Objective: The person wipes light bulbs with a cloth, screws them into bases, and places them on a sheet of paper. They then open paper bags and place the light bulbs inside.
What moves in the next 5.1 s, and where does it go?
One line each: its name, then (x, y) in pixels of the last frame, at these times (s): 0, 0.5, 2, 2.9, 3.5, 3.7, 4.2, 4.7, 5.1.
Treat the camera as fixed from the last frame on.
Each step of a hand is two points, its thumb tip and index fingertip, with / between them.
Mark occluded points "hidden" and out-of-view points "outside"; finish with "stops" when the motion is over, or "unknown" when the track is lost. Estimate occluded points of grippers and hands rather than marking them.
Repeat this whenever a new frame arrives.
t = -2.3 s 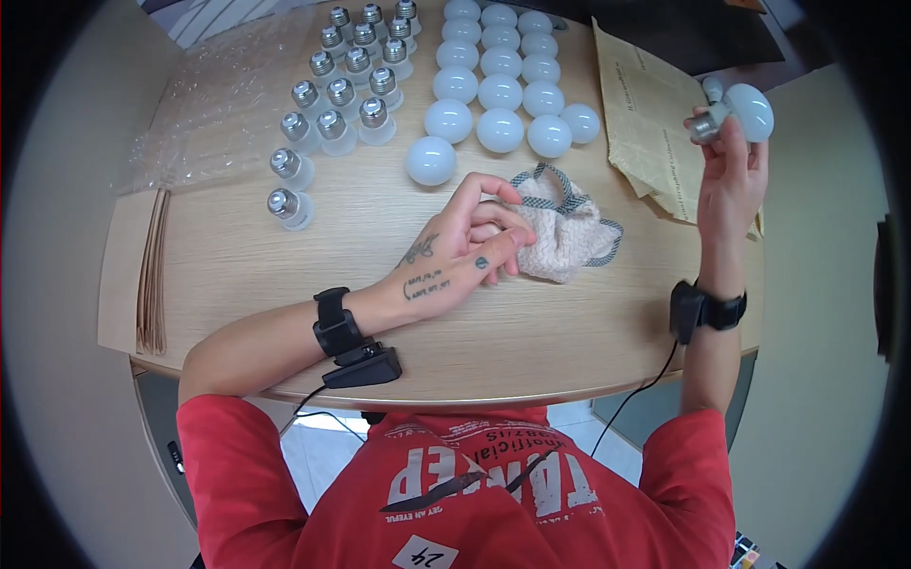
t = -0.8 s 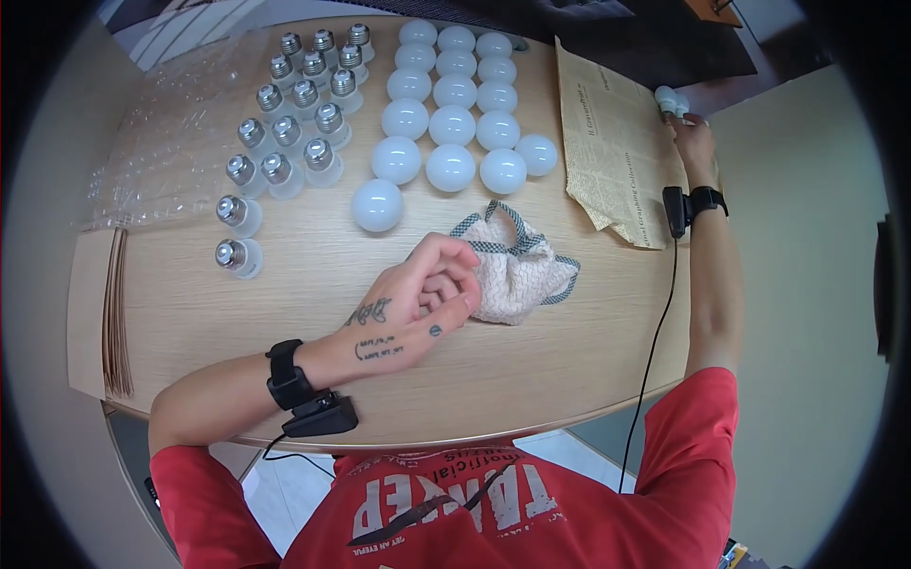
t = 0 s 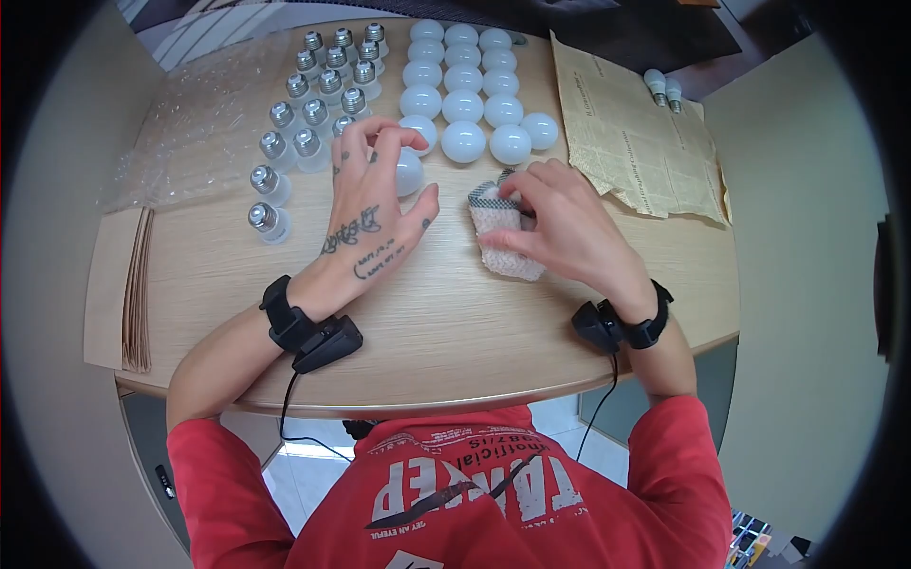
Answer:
pink cloth with checkered trim: (504, 232) (524, 235) (552, 212) (483, 204) (488, 196) (493, 193) (491, 193) (474, 194) (486, 206)
white bulb globe: (404, 172) (402, 174) (465, 213) (474, 223) (488, 227) (495, 223) (500, 219) (493, 220) (502, 228)
left hand: (426, 191)/(417, 148) (415, 200)/(409, 154) (472, 244)/(460, 179) (479, 248)/(461, 180) (469, 228)/(476, 229) (470, 222)/(480, 219) (475, 226)/(492, 240) (479, 249)/(480, 242) (478, 268)/(484, 251)
right hand: (498, 229)/(516, 203) (522, 194)/(528, 199) (617, 141)/(598, 153) (485, 265)/(468, 211) (478, 256)/(478, 199) (487, 245)/(485, 193) (498, 235)/(494, 200) (488, 220)/(480, 189) (484, 222)/(475, 205)

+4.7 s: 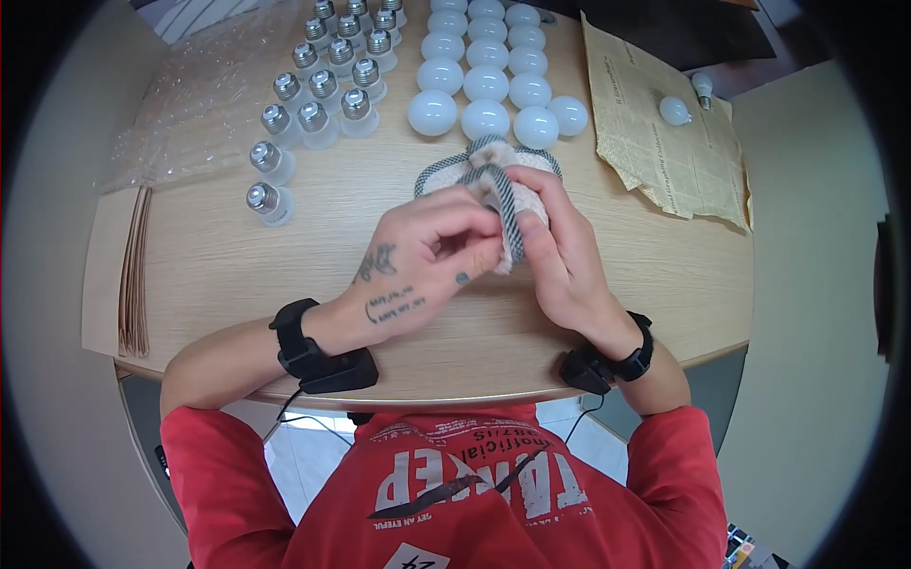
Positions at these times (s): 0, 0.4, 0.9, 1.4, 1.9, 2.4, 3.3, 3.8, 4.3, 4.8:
pink cloth with checkered trim: (498, 185) (512, 199) (512, 192) (509, 206) (509, 192) (553, 156) (571, 171) stops
white bulb globe: (518, 216) (527, 225) (534, 243) (529, 239) (511, 247) (489, 184) (501, 191) (502, 192) (504, 188) (497, 199)
bulb base with metal screw cap: (268, 202) (268, 202) (268, 202) (268, 202) (268, 202) (268, 202) (279, 207) (285, 210) (312, 213) (452, 196)
left hand: (501, 249)/(502, 239) (497, 268)/(505, 249) (507, 247)/(503, 283) (500, 237)/(503, 268) (492, 216)/(500, 247) (458, 173)/(470, 203) (352, 169)/(334, 139) (287, 196)/(292, 151) (322, 202)/(328, 170) (448, 172)/(448, 170)
right hand: (513, 216)/(505, 179) (509, 219)/(499, 197) (534, 216)/(521, 209) (499, 249)/(509, 198) (519, 215)/(515, 201) (562, 184)/(564, 141) (494, 230)/(504, 161) (496, 228)/(507, 161) (499, 225)/(507, 161) (491, 234)/(503, 173)

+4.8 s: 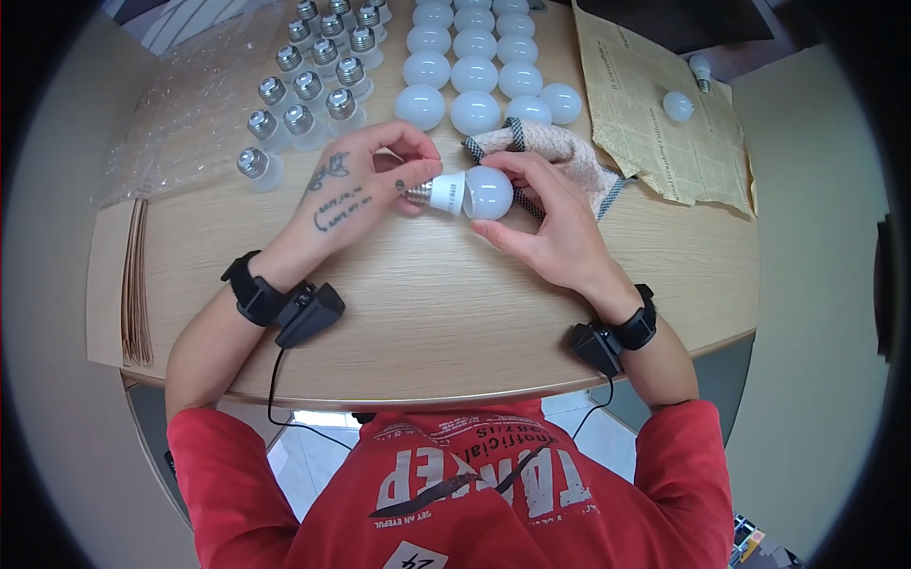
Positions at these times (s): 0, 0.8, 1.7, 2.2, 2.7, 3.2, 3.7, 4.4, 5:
white light bulb with metal screw base: (678, 105) (678, 105) (678, 105) (678, 105) (678, 105) (678, 105) (678, 105) (663, 75) (669, 44)
white bulb globe: (487, 192) (497, 205) (506, 216) (502, 207) (519, 179) (630, 108) (696, 94) (684, 50) (684, 50)
bulb base with metal screw cap: (438, 192) (453, 199) (462, 211) (461, 204) (483, 216) (584, 148) hidden hidden hidden
left hand: (435, 167)/(435, 165) (474, 215)/(468, 185) (474, 197)/(465, 211) (471, 194)/(465, 205) (474, 201)/(478, 198) (478, 211)/(490, 207) (480, 215)/(488, 215) (476, 215)/(485, 220) (474, 219)/(484, 222)
right hand: (483, 229)/(492, 165) (474, 239)/(475, 174) (459, 243)/(474, 186) (462, 241)/(486, 163) (481, 219)/(520, 127) (589, 130)/(628, 78) (689, 112)/(699, 116) (672, 105)/(682, 96) (666, 60)/(685, 65)

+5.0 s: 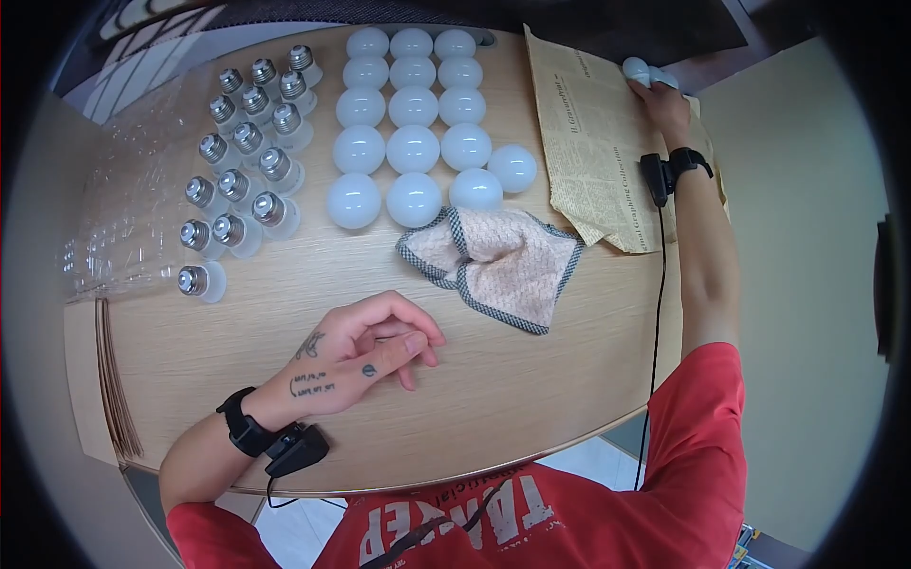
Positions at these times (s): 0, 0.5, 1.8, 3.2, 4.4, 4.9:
white light bulb with metal screw base: (636, 73) (635, 73) (629, 69) (608, 72) (636, 73) (636, 84)
right hand: (630, 83)/(650, 84) (633, 84)/(651, 87) (628, 79)/(647, 84) (634, 76)/(649, 74) (625, 79)/(648, 82) (657, 59)/(667, 75)

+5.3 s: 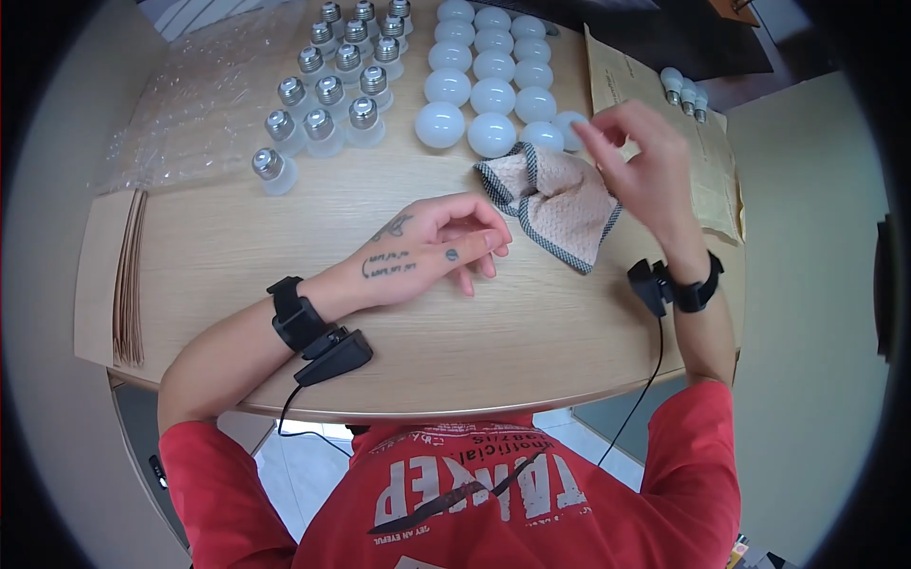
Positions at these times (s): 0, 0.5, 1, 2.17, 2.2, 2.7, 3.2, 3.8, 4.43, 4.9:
pink cloth with checkered trim: (554, 199) (542, 189) (545, 190) (552, 185) (551, 185) (555, 185) (556, 183) (553, 173) (555, 242) (558, 228)
bulb base with metal screw cap: (273, 169) (273, 169) (273, 169) (361, 179) (364, 179) (363, 173) stops
white bulb globe: (440, 125) (440, 125) (440, 125) (440, 125) (440, 125) (440, 125) (450, 134) (517, 215) (534, 222) (558, 208)
left hand: (498, 238)/(503, 244) (495, 233)/(495, 237) (311, 112)/(265, 106) (356, 179)/(349, 153) (359, 178)/(352, 153) (406, 152)/(405, 112) (431, 167)/(465, 132) (510, 241)/(528, 184) (519, 256)/(547, 183) (531, 250)/(536, 212)
right hand: (582, 127)/(601, 130) (554, 208)/(573, 204) (581, 195)/(578, 200) (599, 172)/(586, 180) (596, 174)/(584, 182) (608, 166)/(595, 175) (616, 165)/(603, 172) (591, 192)/(571, 198) (530, 209)/(520, 183) (555, 193)/(542, 176)

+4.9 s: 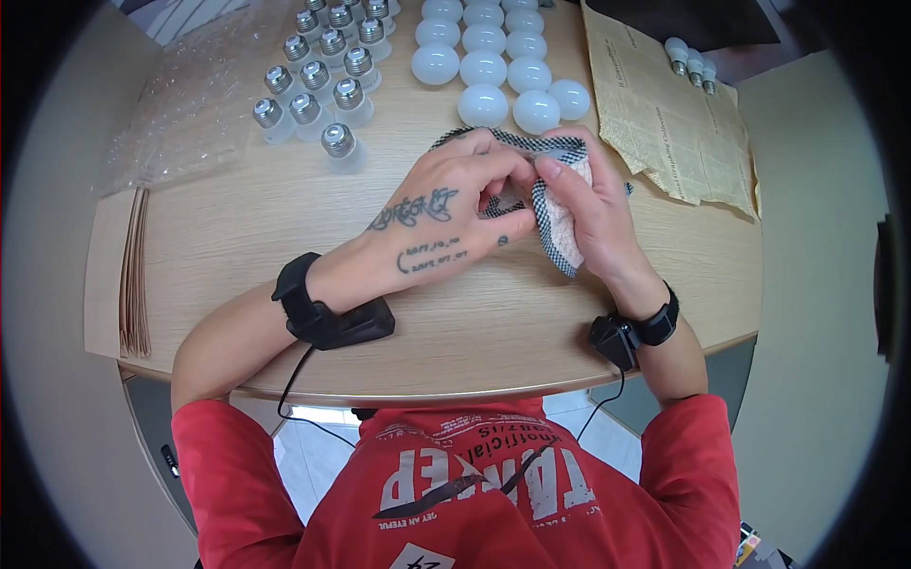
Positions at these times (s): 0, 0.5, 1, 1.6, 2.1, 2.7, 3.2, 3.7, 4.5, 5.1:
pink cloth with checkered trim: (555, 199) (567, 187) (561, 187) (565, 194) (556, 194) (550, 209) (548, 212) (546, 212) (535, 223) (580, 198)
white bulb globe: (552, 176) (561, 184) (556, 176) (560, 187) (553, 185) (546, 180) (545, 183) (546, 174) (547, 163) (536, 152)
left hand: (523, 222)/(526, 181) (536, 229)/(536, 200) (537, 225)/(537, 196) (536, 224)/(536, 196) (535, 220)/(534, 191) (535, 196)/(534, 199) (529, 213)/(530, 205) (523, 212)/(531, 195) (530, 196)/(531, 186) (522, 180)/(526, 169)
right hand: (545, 159)/(532, 144) (550, 154)/(547, 139) (561, 137)/(542, 134) (571, 137)/(543, 151) (558, 143)/(535, 149) (545, 153)/(517, 169) (540, 151)/(514, 157) (532, 166)/(514, 157) (535, 190)/(516, 172) (662, 148)/(620, 139)

